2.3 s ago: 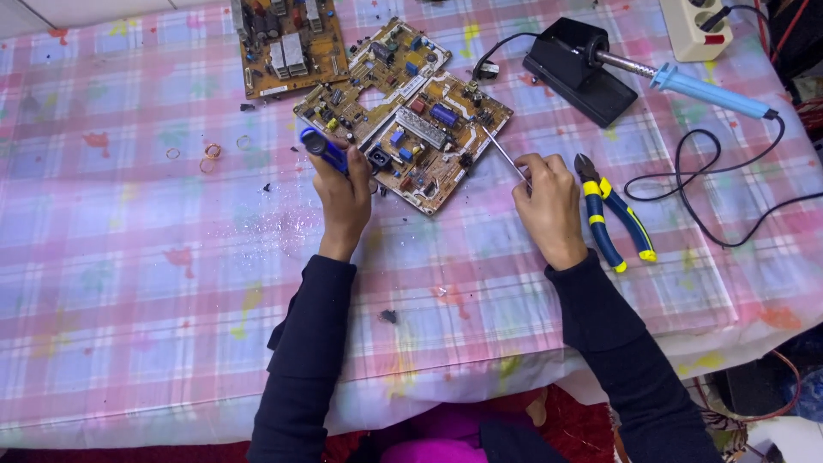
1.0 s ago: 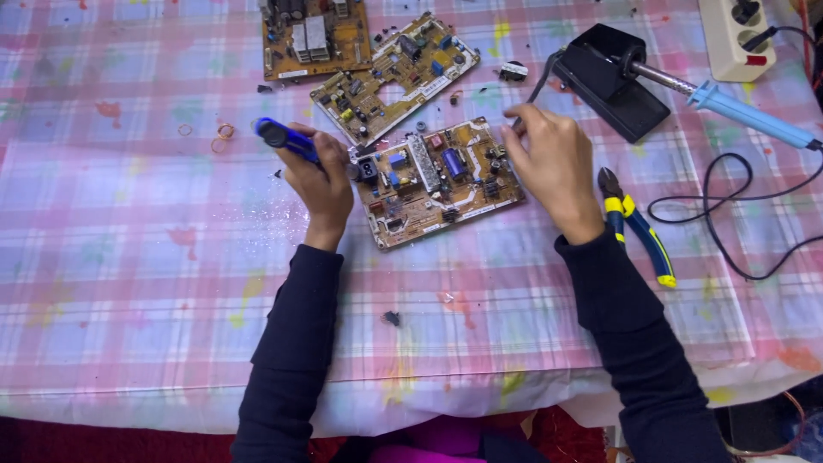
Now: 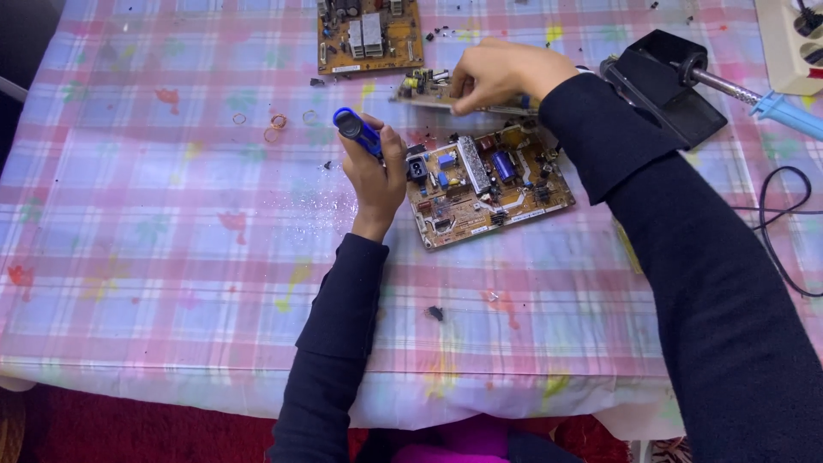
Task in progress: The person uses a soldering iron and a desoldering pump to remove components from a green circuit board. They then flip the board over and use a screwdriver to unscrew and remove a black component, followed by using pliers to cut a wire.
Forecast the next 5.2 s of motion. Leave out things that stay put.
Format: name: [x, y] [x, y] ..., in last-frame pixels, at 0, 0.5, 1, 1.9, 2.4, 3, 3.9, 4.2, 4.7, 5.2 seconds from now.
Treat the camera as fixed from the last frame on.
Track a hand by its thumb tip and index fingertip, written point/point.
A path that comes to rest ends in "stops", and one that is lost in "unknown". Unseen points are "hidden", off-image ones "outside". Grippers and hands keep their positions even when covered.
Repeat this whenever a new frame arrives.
blue and silver desoldering pump: [364, 136] [349, 133] [362, 137] [365, 133] [364, 144] [408, 157] [510, 230] stops
brown circuit board with a hole and green underside: [463, 93] hidden hidden outside [493, 24] stops
small black component: hidden hidden hidden hidden hidden [556, 138] [545, 158] [531, 169] stops
left hand: [388, 132]/[379, 124] [370, 129]/[367, 124] [384, 128]/[379, 124] [387, 128]/[379, 120] [394, 130]/[384, 126] [434, 145]/[431, 143] [506, 169]/[507, 147] [520, 175]/[517, 161] [515, 169]/[509, 153] [527, 179]/[516, 156]

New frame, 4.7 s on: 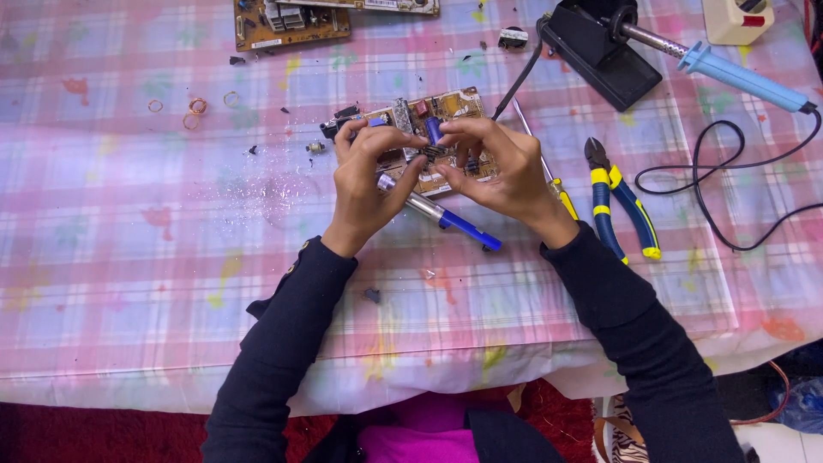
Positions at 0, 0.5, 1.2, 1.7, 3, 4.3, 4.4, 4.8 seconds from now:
blue and yellow cutting pliers: [612, 188] [612, 188] [612, 188] [612, 188] [612, 191] [552, 106] [534, 93] [503, 114]
small black component: [432, 150] [434, 150] [432, 145] [442, 138] [410, 141] outside outside [459, 21]
left hand: [424, 153]/[411, 138] [437, 163]/[417, 140] [432, 158]/[410, 139] [430, 157]/[413, 145] [413, 145]/[399, 134] [475, 3]/outside outside [457, 34]/outside
right hand: [436, 162]/[442, 127] [447, 145]/[451, 117] [437, 161]/[443, 119] [456, 141]/[443, 113] [567, 232]/[607, 208] [576, 145]/[542, 116] [561, 132]/[544, 144] [527, 150]/[499, 141]

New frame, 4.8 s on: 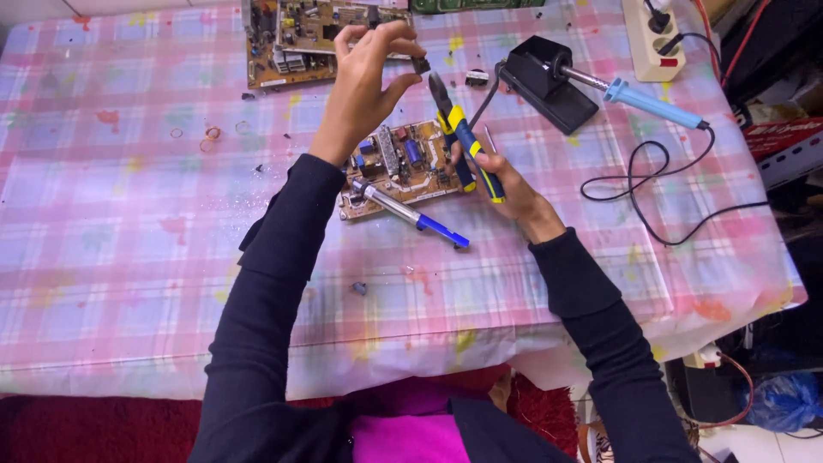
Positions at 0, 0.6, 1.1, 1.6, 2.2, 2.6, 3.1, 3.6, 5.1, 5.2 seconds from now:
blue and yellow cutting pliers: [458, 131] [458, 139] [463, 136] [459, 142] [464, 144] [468, 144] stops
small black component: [420, 64] [424, 79] [421, 80] [422, 93] hidden hidden hidden hidden hidden hidden
left hand: [421, 74]/[409, 39] [426, 90]/[416, 47] [427, 90]/[405, 45] [409, 92]/[427, 75] [411, 86]/[447, 85] [421, 87]/[462, 88] [427, 81]/[478, 92] [423, 85]/[485, 93] [423, 87]/[477, 90] [419, 91]/[475, 91]
right hand: [477, 156]/[457, 152] [471, 165]/[450, 171] [477, 162]/[455, 163] [469, 178]/[441, 170] [474, 182]/[444, 170] [483, 184]/[444, 169] [485, 188]/[446, 175] [491, 180]/[445, 170] [501, 187]/[448, 156] [500, 181]/[447, 160]

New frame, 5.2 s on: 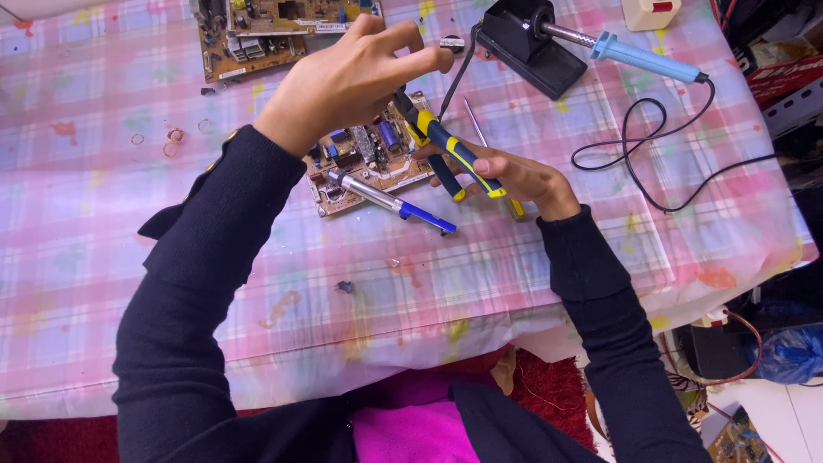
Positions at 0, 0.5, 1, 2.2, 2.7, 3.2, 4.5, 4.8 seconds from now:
blue and yellow cutting pliers: [432, 132] [433, 135] [434, 135] [431, 140] [432, 138] [446, 117] [404, 91] [392, 108]
small black component: hidden hidden hidden hidden hidden [410, 56] [372, 39] [355, 58]
left hand: [377, 69]/[438, 64] [374, 71]/[439, 60] [373, 75]/[434, 66] [372, 81]/[436, 66] [363, 83]/[435, 61] [402, 75]/[361, 44] [436, 117]/[398, 98] [430, 119]/[385, 112]
right hand: [472, 167]/[418, 145] [473, 174]/[415, 149] [475, 170]/[421, 148] [470, 174]/[414, 164] [471, 176]/[421, 169] [471, 165]/[435, 147] [403, 153]/[404, 134] [403, 160]/[402, 151]

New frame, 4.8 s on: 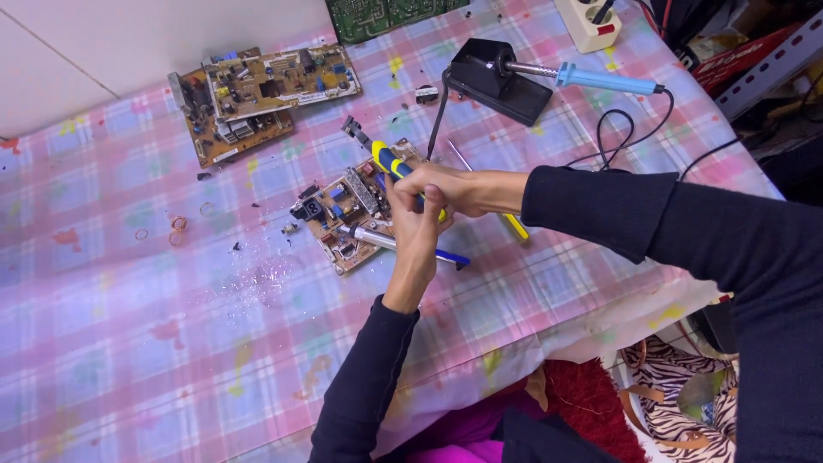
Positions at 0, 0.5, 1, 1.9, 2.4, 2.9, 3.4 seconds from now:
blue and yellow cutting pliers: [392, 165] [405, 165] [417, 173] [458, 161] [428, 193] [411, 213] [406, 217]
small black component: [351, 127] [181, 202] [159, 183] [290, 174] [362, 188] [349, 182] [353, 185]
left hand: [437, 174]/[386, 169] [441, 178]/[396, 174] [205, 165]/[164, 172] [307, 179]/[295, 159] [377, 196]/[360, 170] [361, 190]/[348, 169] [365, 195]/[354, 177]
right hand: [410, 209]/[405, 199] [412, 195]/[414, 201] [444, 198]/[416, 181] [506, 203]/[458, 167] [474, 215]/[419, 197] [455, 243]/[407, 225] [445, 261]/[399, 232]

